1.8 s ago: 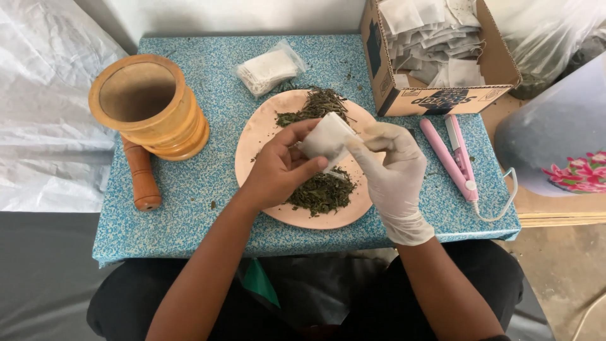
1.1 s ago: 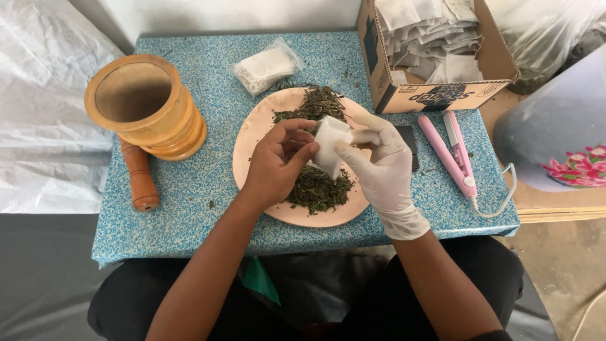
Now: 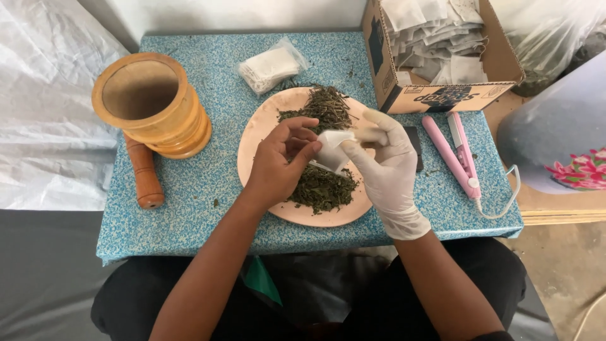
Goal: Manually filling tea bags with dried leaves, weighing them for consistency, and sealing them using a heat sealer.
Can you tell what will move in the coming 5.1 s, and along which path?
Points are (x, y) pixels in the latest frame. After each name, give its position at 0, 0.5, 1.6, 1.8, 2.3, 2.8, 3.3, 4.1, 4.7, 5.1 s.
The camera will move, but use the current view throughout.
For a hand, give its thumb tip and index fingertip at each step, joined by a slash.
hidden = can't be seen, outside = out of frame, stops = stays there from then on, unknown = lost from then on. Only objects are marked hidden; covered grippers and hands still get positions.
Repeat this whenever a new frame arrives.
white filled tea bag: (333, 150) (326, 126) (387, 118) (403, 122) (406, 137) (402, 139) (406, 138) stops
left hand: (316, 143)/(314, 122) (306, 137)/(301, 116) (372, 134)/(379, 121) (388, 135)/(404, 120) (404, 147)/(403, 148) (393, 149)/(393, 147) (399, 146)/(399, 138) (401, 141)/(400, 131) (399, 141)/(400, 130) (394, 139)/(394, 128)
right hand: (341, 146)/(368, 112) (343, 142)/(348, 133) (394, 130)/(396, 115) (416, 131)/(411, 117) (413, 139)/(412, 128) (414, 135)/(417, 127) (418, 130)/(422, 124) (417, 130)/(419, 123) (411, 138)/(418, 132) (416, 137)/(422, 126)

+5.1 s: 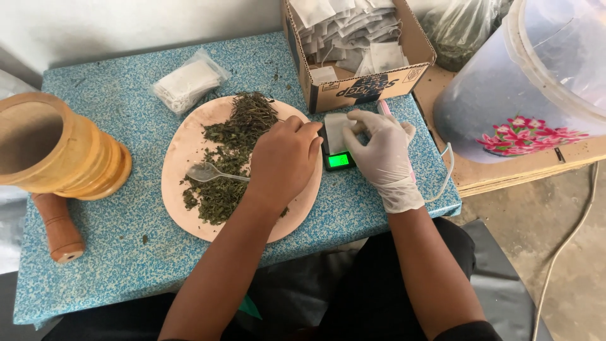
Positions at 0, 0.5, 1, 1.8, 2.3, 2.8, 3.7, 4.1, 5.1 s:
white filled tea bag: (337, 132) (332, 115) (328, 114) (333, 123) (333, 125) (329, 128) (323, 126) (316, 137) (320, 120)
pink heat sealer: (391, 134) (391, 134) (383, 134) (366, 125) (366, 126) (359, 132) (354, 129) (349, 136) (355, 120)
left hand: (319, 139)/(318, 127) (329, 128)/(316, 133) (316, 119)/(313, 124) (317, 123)/(323, 116) (316, 124)/(325, 119) (314, 123)/(323, 118) (314, 123)/(317, 117) (331, 127)/(326, 108) (316, 118)/(309, 93)
right hand: (346, 131)/(350, 119) (340, 125)/(345, 107) (361, 130)/(383, 112) (340, 141)/(348, 96) (336, 144)/(345, 99) (341, 142)/(346, 114) (343, 139)/(347, 110) (338, 142)/(337, 116) (352, 118)/(346, 139)

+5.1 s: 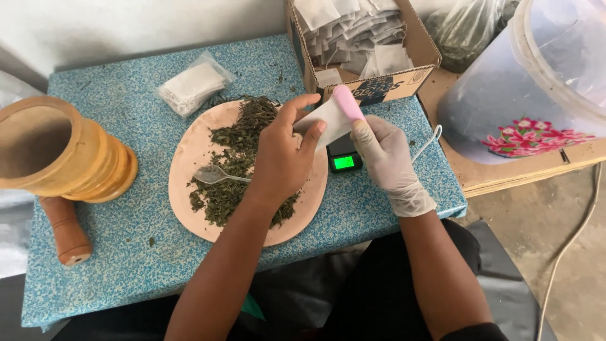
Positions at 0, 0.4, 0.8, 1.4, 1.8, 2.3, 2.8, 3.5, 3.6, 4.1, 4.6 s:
left hand: (321, 121)/(314, 96) (319, 123)/(314, 100) (321, 126)/(313, 103) (321, 126)/(315, 104) (321, 126)/(314, 108) (320, 126)/(315, 109) (320, 124)/(315, 104) (321, 127)/(305, 91) (320, 127)/(305, 91) (319, 125)/(305, 91) (323, 127)/(319, 103)

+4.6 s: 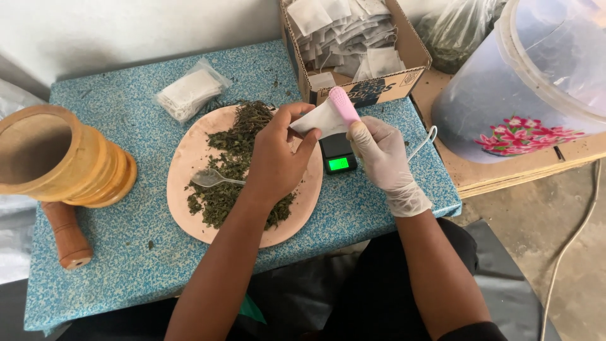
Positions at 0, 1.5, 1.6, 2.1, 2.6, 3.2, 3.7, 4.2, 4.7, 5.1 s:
left hand: (317, 130)/(312, 107) (314, 118)/(313, 115) (313, 118)/(312, 117) (318, 122)/(314, 121) (318, 124)/(313, 121) (316, 121)/(312, 116) (314, 120)/(314, 118) (313, 120)/(315, 120) (316, 121)/(315, 122) (318, 123)/(316, 120)

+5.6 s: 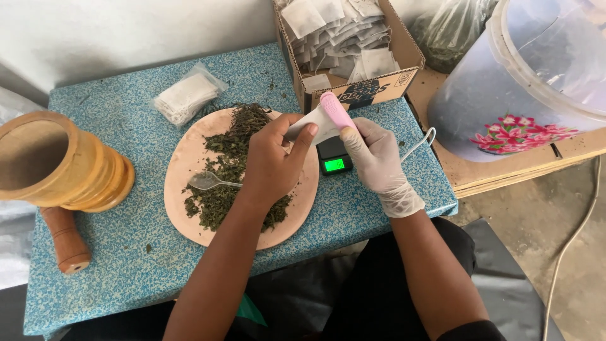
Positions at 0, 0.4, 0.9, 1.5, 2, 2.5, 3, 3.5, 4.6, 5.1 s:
white filled tea bag: (313, 126) (316, 123) (313, 130) (316, 131) (310, 129) (307, 125) (314, 115) (318, 19) outside outside
pink heat sealer: (348, 128) (350, 124) (346, 128) (346, 135) (345, 132) (378, 123) (369, 141) stops
left hand: (314, 126)/(313, 124) (314, 125)/(310, 124) (305, 124)/(300, 102) (305, 124)/(295, 112) (306, 123)/(292, 115) (296, 122)/(301, 118) (306, 123)/(309, 110) (319, 77)/(321, 53) (304, 32)/(299, 17) (258, 97)/(255, 72)
right hand: (344, 127)/(337, 136) (347, 124)/(339, 133) (341, 126)/(340, 146) (353, 121)/(342, 153) (351, 120)/(338, 152) (363, 123)/(382, 130) (327, 145)/(337, 117) (331, 79)/(337, 67) (314, 19)/(312, 7) (267, 86)/(258, 60)

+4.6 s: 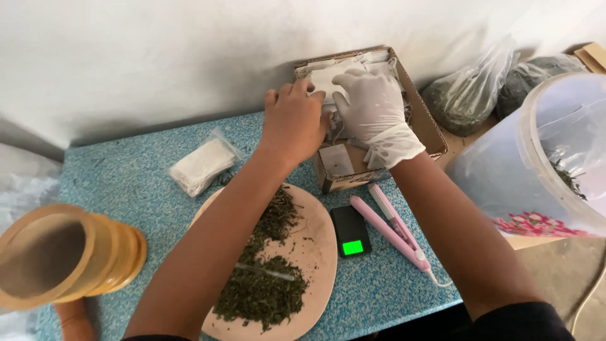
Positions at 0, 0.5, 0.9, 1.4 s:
white filled tea bag: (329, 81) (297, 155) stops
left hand: (326, 114)/(321, 98) (280, 193)/(278, 165) (254, 222)/(250, 191) (251, 225)/(244, 194)
right hand: (335, 96)/(334, 83) (290, 180)/(281, 151) (266, 203)/(261, 172) (268, 215)/(266, 186)

